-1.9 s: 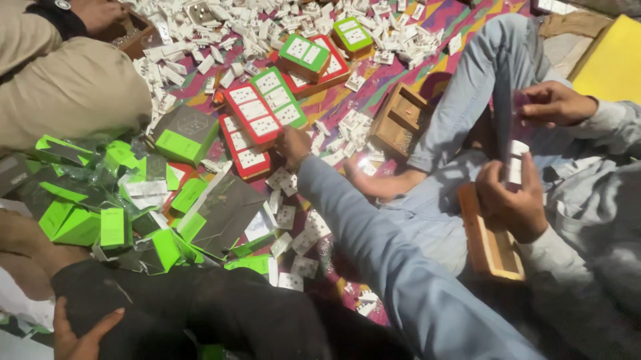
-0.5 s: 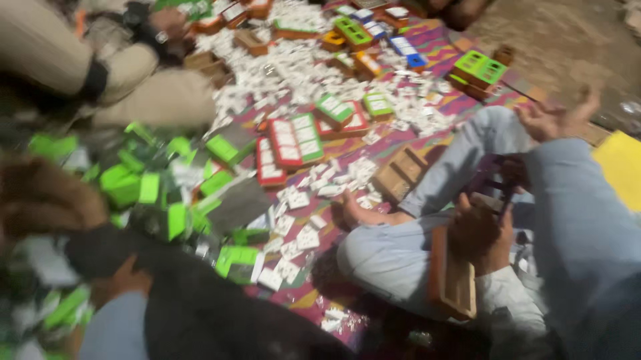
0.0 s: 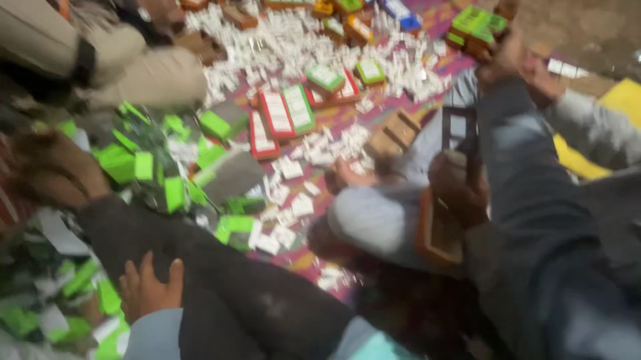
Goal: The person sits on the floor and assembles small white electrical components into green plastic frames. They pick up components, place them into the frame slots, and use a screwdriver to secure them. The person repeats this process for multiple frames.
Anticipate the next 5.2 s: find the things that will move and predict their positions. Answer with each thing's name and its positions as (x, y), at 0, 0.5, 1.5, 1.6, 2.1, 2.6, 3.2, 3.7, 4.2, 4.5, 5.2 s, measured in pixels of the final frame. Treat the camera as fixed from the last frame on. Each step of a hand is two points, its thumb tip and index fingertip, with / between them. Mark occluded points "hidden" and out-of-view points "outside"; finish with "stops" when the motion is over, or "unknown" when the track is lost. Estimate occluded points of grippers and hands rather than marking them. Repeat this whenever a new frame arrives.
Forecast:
green three-slot faceplate: (489, 26) (489, 26) hidden hidden (443, 192) (371, 253) (316, 293) (329, 312) (332, 312) (334, 310) (367, 335)
orange wooden box: (487, 39) (487, 39) hidden hidden (449, 220) (375, 264) (326, 307) (329, 316) (332, 317) (334, 314) (351, 311)
left hand: (178, 263)/(152, 249) (213, 319)/(175, 301) (213, 324)/(173, 308) (212, 324)/(172, 308) (208, 327)/(169, 311) (266, 353)/(207, 320) outside/(248, 335) outside/(251, 344) outside/(257, 346) outside/(260, 345) outside
right hand: (506, 2)/(489, 17) (462, 181)/(455, 164) (434, 220)/(403, 214) (421, 233)/(387, 224) (474, 223)/(450, 191) (373, 261)/(355, 249) (346, 251)/(303, 252) (346, 291)/(316, 277) (342, 287)/(325, 275) (344, 289)/(323, 275) (371, 294)/(357, 281)

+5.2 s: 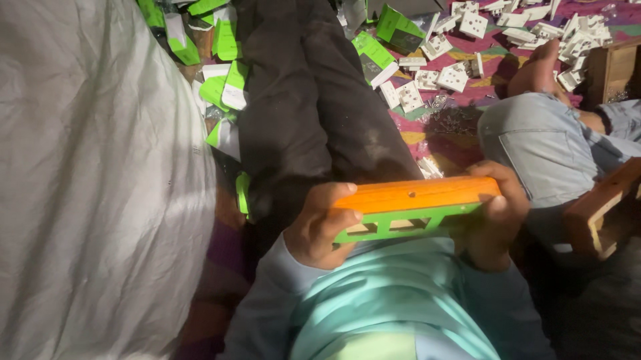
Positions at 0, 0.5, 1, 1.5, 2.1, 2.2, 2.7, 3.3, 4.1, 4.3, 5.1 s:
green three-slot faceplate: (409, 223) (337, 195) (330, 174) (333, 171) (337, 171) (334, 176) (338, 170) (334, 171) (339, 169) (346, 168) (311, 149)
orange wooden box: (413, 196) (336, 191) (330, 176) (332, 173) (337, 172) (333, 179) (333, 178) (333, 176) (337, 167) (331, 164) (303, 153)
white socket module: (390, 94) (390, 94) (390, 94) (390, 97) (399, 100) (333, 183) (280, 210) (327, 190) (299, 194) (308, 183) (308, 189)
left hand: (358, 227)/(355, 211) (318, 215)/(307, 197) (318, 202)/(306, 179) (321, 208)/(282, 170) (329, 209)/(288, 171) (329, 209)/(288, 171) (331, 209)/(287, 169) (329, 209)/(286, 170) (322, 214)/(287, 182) (329, 137)/(276, 97) outside
right hand: (502, 197)/(475, 176) (387, 167)/(380, 144) (408, 106)/(417, 83) (403, 102)/(397, 84) (392, 119)/(416, 81) (357, 188)/(365, 136) (309, 227)/(298, 176) (363, 165)/(375, 152) (321, 200)/(331, 187) (317, 189)/(321, 180) (622, 150)/(589, 139)

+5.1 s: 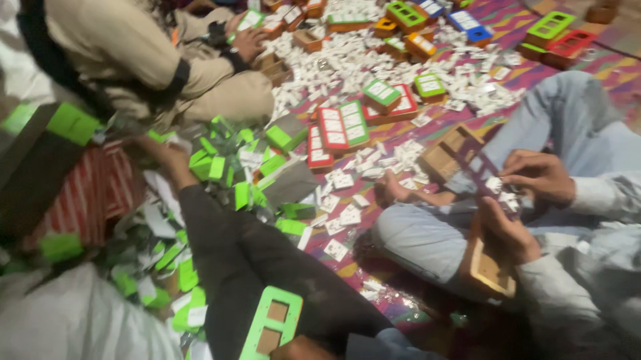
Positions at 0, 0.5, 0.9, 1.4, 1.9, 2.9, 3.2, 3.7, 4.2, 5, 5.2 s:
green three-slot faceplate: (270, 332) (274, 341) (277, 345) (283, 344) (301, 333) (352, 331) (351, 332) (351, 330) stops
orange wooden box: (269, 338) (272, 340) (271, 344) (254, 345) (261, 352) (270, 350) stops
white socket module: outside outside outside outside outside outside outside (337, 359) (338, 358) (334, 355) (333, 353)
left hand: (165, 124)/(109, 112) outside outside outside outside outside/(327, 340) outside/(326, 338) outside/(327, 336) (344, 358)/(328, 334) stops
right hand: (469, 213)/(450, 215) outside/(303, 356) outside/(283, 354) outside (385, 318)/(384, 309) (367, 251)/(364, 246) (369, 250)/(366, 246) (368, 258)/(364, 255) (413, 276)/(412, 270) (350, 351)/(342, 349) (349, 351)/(342, 347)

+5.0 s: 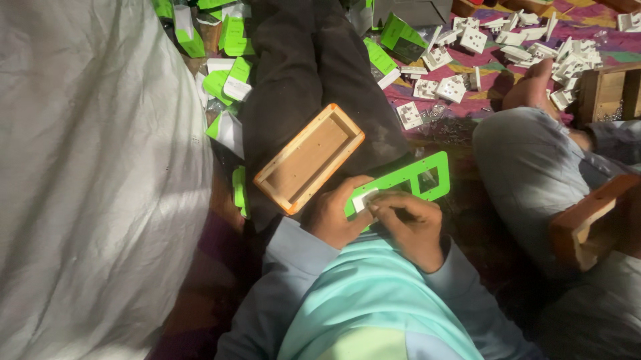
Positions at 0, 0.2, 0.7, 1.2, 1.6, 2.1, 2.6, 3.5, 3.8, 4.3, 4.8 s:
green three-slot faceplate: (399, 189) (398, 188) (389, 191) (361, 199) (308, 264) (356, 292) (369, 279) (372, 282) (350, 255) (347, 202) hidden
white socket module: (365, 202) (365, 201) (363, 208) (336, 195) (304, 231) (360, 250) (365, 225) (371, 229) (351, 228) hidden hidden
left hand: (374, 210)/(370, 179) (373, 209)/(371, 177) (366, 214)/(365, 187) (330, 190)/(326, 183) (295, 230)/(296, 226) (342, 252)/(351, 233) (357, 223)/(366, 200) (357, 225)/(368, 207) (351, 217)/(354, 201) outside outside
right hand: (381, 208)/(376, 202) (380, 207)/(376, 201) (377, 207)/(389, 178) (432, 268)/(414, 213) (454, 195)/(454, 180) (426, 199)/(427, 197) (432, 195)/(432, 200) (379, 231)/(378, 225) (371, 218)/(368, 215) (365, 210)/(367, 218) (631, 160)/(635, 142)

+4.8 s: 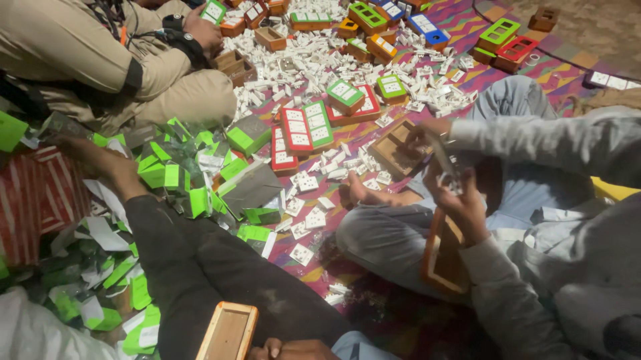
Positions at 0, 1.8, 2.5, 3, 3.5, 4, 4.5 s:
green three-slot faceplate: hidden hidden (255, 340) (278, 327) (283, 321) stops
white socket module: hidden hidden outside (295, 359) (297, 355) (296, 352) (297, 349)
left hand: (96, 116)/(76, 116) (240, 255)/(243, 244) outside/(278, 355) (294, 351)/(296, 339) (295, 348)/(301, 338) (293, 343)/(303, 331) (303, 347)/(305, 331)
right hand: (405, 214)/(396, 205) (363, 284)/(354, 271) (328, 262)/(326, 254) (336, 238)/(337, 232) (328, 286)/(327, 282) (321, 354)/(312, 347) (316, 350)/(313, 335)

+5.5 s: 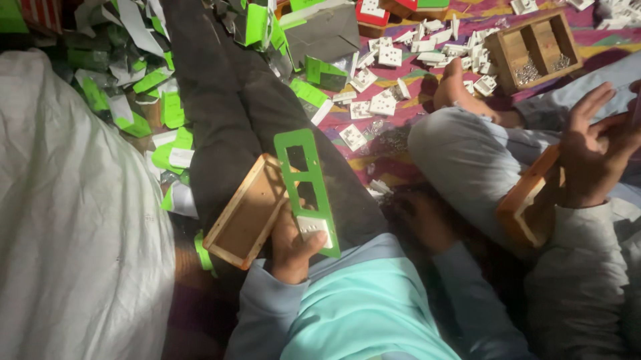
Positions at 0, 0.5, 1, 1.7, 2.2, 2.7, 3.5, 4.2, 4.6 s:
green three-slot faceplate: (306, 193) (304, 189) (306, 189) (303, 192) (304, 192) (304, 192) (282, 192) (290, 185) (293, 184)
white socket module: (314, 232) (311, 227) (315, 227) (310, 229) (311, 228) (311, 229) (290, 225) (303, 223) (305, 222)
left hand: (321, 236)/(311, 199) (316, 229)/(306, 192) (319, 227)/(307, 190) (312, 229)/(303, 192) (313, 232)/(306, 194) (310, 231)/(305, 193) (292, 221)/(291, 195) (301, 224)/(293, 187) (304, 223)/(296, 187)
right hand: (397, 209)/(395, 201) (386, 205)/(382, 202) (387, 206)/(392, 207) (336, 233)/(334, 221) (334, 234)/(331, 221) (333, 234)/(332, 222) (315, 228)/(310, 220) (380, 193)/(376, 195) (344, 233)/(336, 227)

